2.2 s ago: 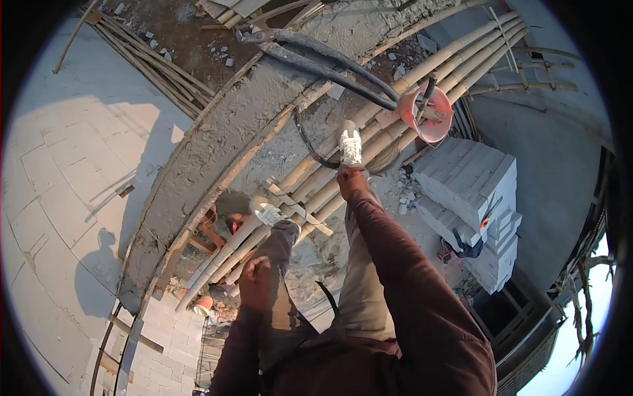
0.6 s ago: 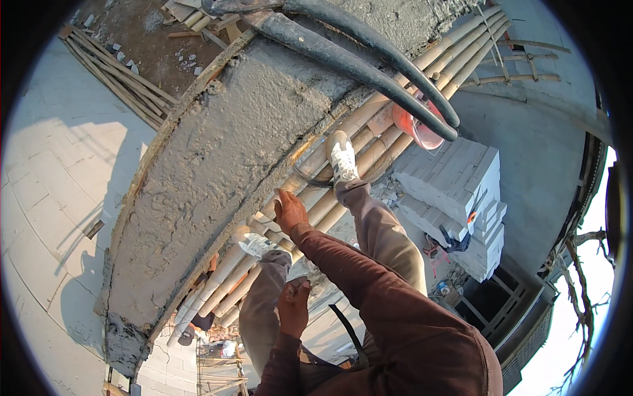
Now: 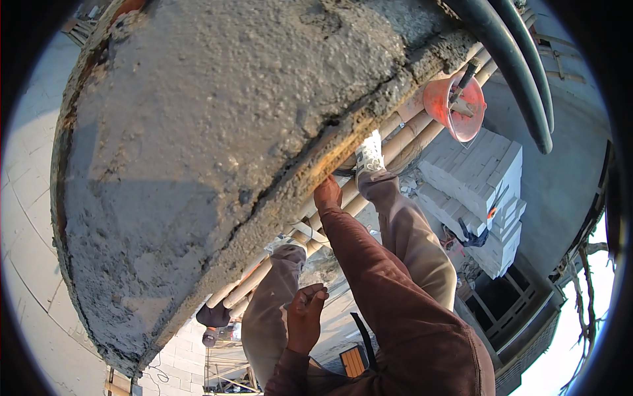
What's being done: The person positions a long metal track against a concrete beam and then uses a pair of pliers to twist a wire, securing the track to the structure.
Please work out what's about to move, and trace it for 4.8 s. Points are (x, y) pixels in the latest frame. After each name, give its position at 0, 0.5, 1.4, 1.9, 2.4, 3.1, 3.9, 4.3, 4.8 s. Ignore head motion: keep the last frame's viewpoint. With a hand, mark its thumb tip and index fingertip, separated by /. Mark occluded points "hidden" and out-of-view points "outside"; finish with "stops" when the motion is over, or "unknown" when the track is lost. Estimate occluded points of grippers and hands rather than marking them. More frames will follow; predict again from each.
thin tie wire: hidden (297, 205) (328, 393) hidden hidden hidden hidden outside outside
left hand: (321, 290)/(323, 286) (321, 289)/(323, 284) (268, 348)/(280, 338) outside unknown
right hand: (315, 180)/(319, 175) (296, 198)/(296, 194) (332, 378)/(320, 381) unknown

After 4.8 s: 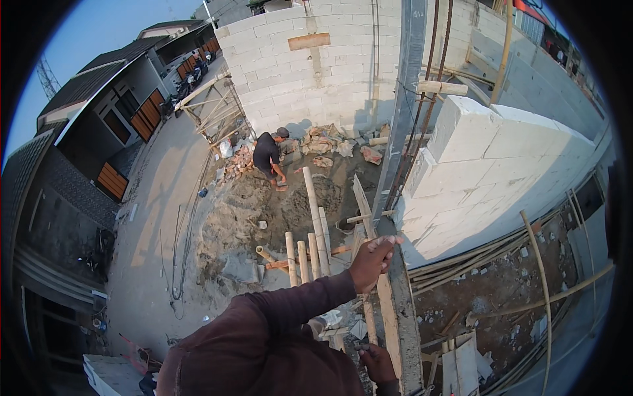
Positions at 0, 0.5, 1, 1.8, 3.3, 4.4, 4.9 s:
thin tie wire: (374, 314) (377, 321) (376, 323) (361, 317) (388, 236) (372, 223) (358, 218)
left hand: (391, 237)/(402, 240) (400, 265)/(409, 270) (364, 282)/(368, 286) (369, 279)/(372, 284) (344, 206)/(346, 206) (339, 205)/(341, 206) (343, 219)/(346, 219)
right hand: (359, 349)/(357, 346) (375, 335)/(368, 332) (388, 339)/(379, 346) (351, 338)/(351, 343) (396, 246)/(393, 247) (382, 235)/(381, 239) (376, 234)/(375, 237)

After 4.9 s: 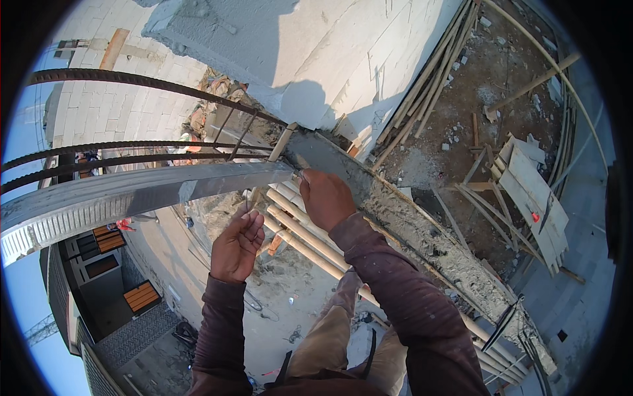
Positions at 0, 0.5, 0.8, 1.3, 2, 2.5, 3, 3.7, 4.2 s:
thin tie wire: (259, 188) (293, 191) (294, 193) (293, 185) (284, 180) (284, 180) (286, 180) stops
left hand: (241, 215)/(249, 203) (296, 200)/(302, 194) (300, 187)/(307, 181) (297, 194)/(303, 192) (277, 196)/(286, 190) (275, 197)/(285, 195) (287, 198)/(296, 196) (278, 189)/(298, 178) (283, 190)/(290, 186)
right hand: (303, 179)/(308, 181) (307, 205)/(306, 194) (316, 229)/(320, 223) (309, 182)/(313, 179) (298, 169)/(303, 166) (296, 164)/(301, 159) (292, 161)/(300, 159) (313, 169)/(319, 166) (311, 175)/(312, 184)

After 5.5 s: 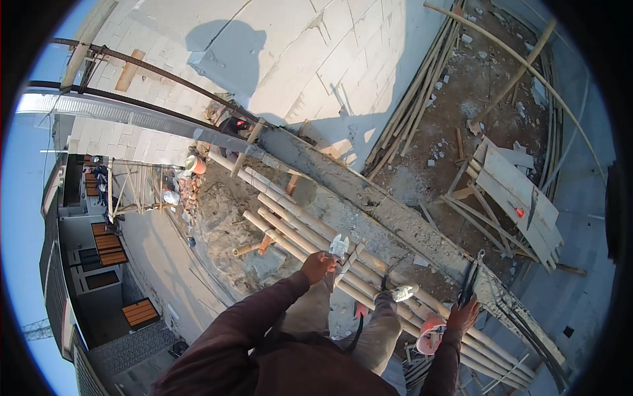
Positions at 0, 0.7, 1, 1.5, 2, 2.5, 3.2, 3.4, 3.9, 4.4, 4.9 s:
black long-handled pliers: (469, 281) (305, 192) (280, 172) (276, 168) (278, 166) (279, 164) (281, 156) (281, 156) (281, 158) (285, 159) (282, 154)
left hand: (334, 258)/(336, 259) (313, 212)/(324, 214) (275, 163)/(284, 167) (272, 159)/(278, 166) (274, 155)/(278, 162) (278, 153)/(282, 161) (276, 141)/(285, 148) (269, 145)/(282, 149) (274, 145)/(292, 155) (285, 144)/(290, 151) (279, 144)/(282, 144)
right hand: (458, 301)/(477, 291) (345, 240)/(346, 249) (298, 187)/(300, 191) (289, 174)/(297, 182) (289, 175)/(294, 181) (292, 175)/(294, 184) (309, 171)/(313, 162) (306, 182)/(313, 179) (317, 177)/(319, 173) (316, 179)/(322, 169) (307, 177)/(318, 181)

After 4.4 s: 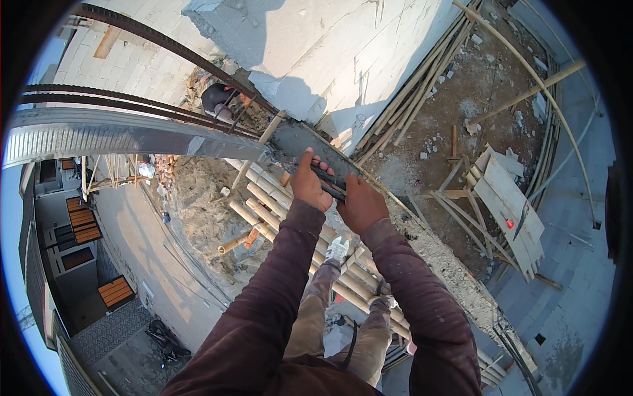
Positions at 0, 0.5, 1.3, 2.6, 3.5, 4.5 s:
left hand: (310, 147)/(314, 155) (306, 149)/(309, 149) (323, 146)/(327, 161) (330, 148)/(330, 160) (314, 144)/(321, 155) (315, 142)/(325, 152)
right hand: (344, 197)/(353, 184) (340, 199)/(350, 203) (357, 190)/(358, 182) (358, 188)/(365, 182) (358, 191)/(365, 181) (363, 186)/(366, 182)

